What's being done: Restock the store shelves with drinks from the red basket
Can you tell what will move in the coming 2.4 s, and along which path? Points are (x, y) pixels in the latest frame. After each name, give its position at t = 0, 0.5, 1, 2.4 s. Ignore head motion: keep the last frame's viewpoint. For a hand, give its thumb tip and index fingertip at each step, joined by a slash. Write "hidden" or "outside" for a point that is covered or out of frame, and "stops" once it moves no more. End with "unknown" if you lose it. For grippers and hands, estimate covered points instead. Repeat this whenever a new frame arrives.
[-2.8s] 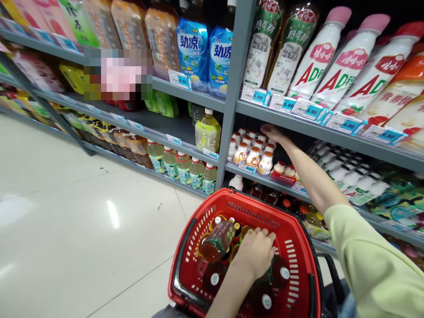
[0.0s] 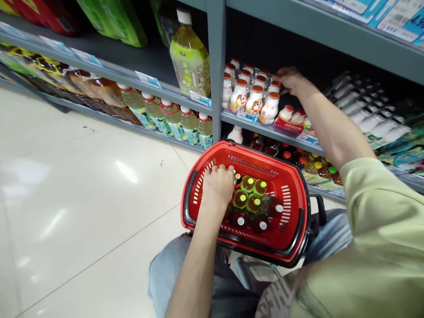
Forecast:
left hand: (230, 175)/(229, 172) (218, 175)/(214, 172) (222, 180)/(214, 173) (241, 190)/(232, 184)
right hand: (270, 76)/(274, 75) (276, 120)/(269, 117) (277, 214)/(273, 203) (259, 205)/(255, 193)

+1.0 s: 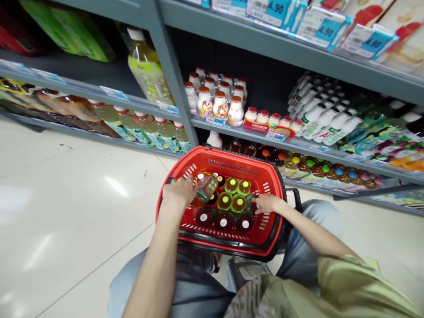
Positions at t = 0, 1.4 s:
green-label tea bottle with white cap: (205, 186) (215, 192)
left hand: (198, 186)/(191, 180) (217, 194)/(211, 189)
right hand: (259, 213)/(256, 203) (237, 206)/(235, 195)

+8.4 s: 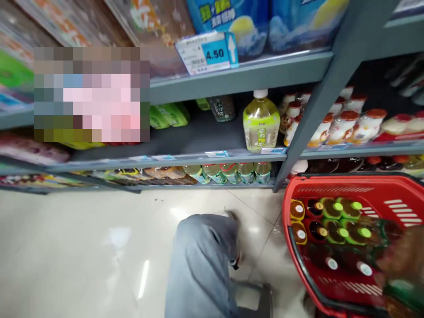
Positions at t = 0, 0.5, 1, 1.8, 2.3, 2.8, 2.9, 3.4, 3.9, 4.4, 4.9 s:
green-label tea bottle with white cap: hidden hidden (258, 288) (198, 176) (212, 175) (218, 180) (233, 171) (197, 178) (191, 186) (186, 173) (210, 141)

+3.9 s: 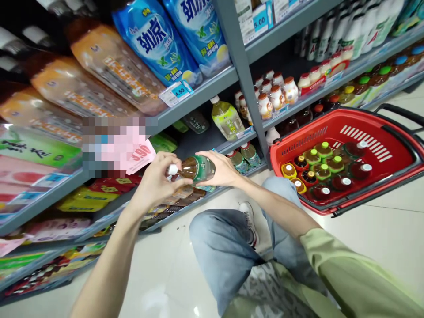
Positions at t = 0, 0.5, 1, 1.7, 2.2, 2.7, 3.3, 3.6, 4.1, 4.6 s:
green-label tea bottle with white cap: (196, 169) (189, 164) (194, 143) (196, 137) (199, 137) (200, 132) (201, 130) (201, 130) (196, 128) (196, 128)
left hand: (194, 177)/(181, 170) (187, 174)/(170, 172) (193, 152)/(180, 146) (194, 140)/(187, 129) (193, 146)/(193, 125) (190, 137)/(192, 117) (190, 136)/(192, 116) (188, 135)/(192, 117) (217, 171)/(220, 169) (222, 194)/(225, 190)
right hand: (196, 184)/(195, 155) (187, 206)/(184, 206) (188, 242)/(192, 230) (191, 240)/(194, 229) (192, 240)/(193, 229) (190, 241)/(190, 230) (191, 241)/(189, 229) (190, 241)/(190, 230) (192, 240)/(196, 238) (199, 262)/(211, 258)

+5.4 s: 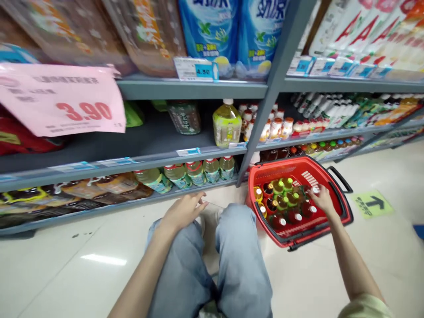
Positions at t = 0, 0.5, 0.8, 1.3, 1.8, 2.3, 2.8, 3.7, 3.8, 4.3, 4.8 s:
green-label tea bottle with white cap: (310, 194) (308, 192) (304, 191) (307, 193) (313, 191) (300, 179) (191, 178) (202, 185) (200, 185) (207, 186) (211, 188)
left hand: (206, 202)/(206, 197) (206, 204)/(206, 203) (206, 204)/(205, 203) (204, 201)/(203, 199) (208, 202)/(208, 198) (202, 209)/(209, 192) (166, 205)/(172, 173) (202, 223)/(168, 177) (203, 217)/(165, 178) (181, 193)/(214, 207) (188, 196)/(222, 208)
right hand: (308, 189)/(316, 184) (305, 187)/(310, 189) (303, 188)/(307, 188) (307, 188)/(310, 188) (323, 183)/(327, 184) (315, 166)/(316, 164) (204, 133)/(211, 138) (222, 144)/(221, 152) (221, 142)/(218, 151) (203, 150)/(202, 159) (205, 155)/(208, 160)

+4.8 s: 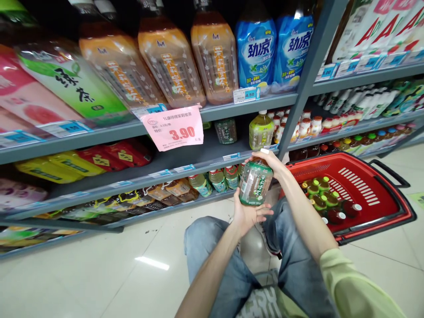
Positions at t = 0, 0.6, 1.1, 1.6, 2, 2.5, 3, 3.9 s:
green-label tea bottle with white cap: (256, 181) (246, 178) (243, 177) (233, 177) (232, 170) (226, 152) (222, 137) (226, 136)
left hand: (237, 189)/(267, 198) (252, 196)/(226, 183) (246, 196)/(227, 178) (246, 188)/(222, 170) (240, 180)/(218, 167) unknown
right hand: (252, 153)/(253, 158) (247, 154)/(249, 158) (247, 152)/(246, 158) (229, 168)/(230, 171) (232, 168)/(231, 161) (245, 156)/(244, 146) (240, 159)/(238, 150) (229, 148)/(237, 132)

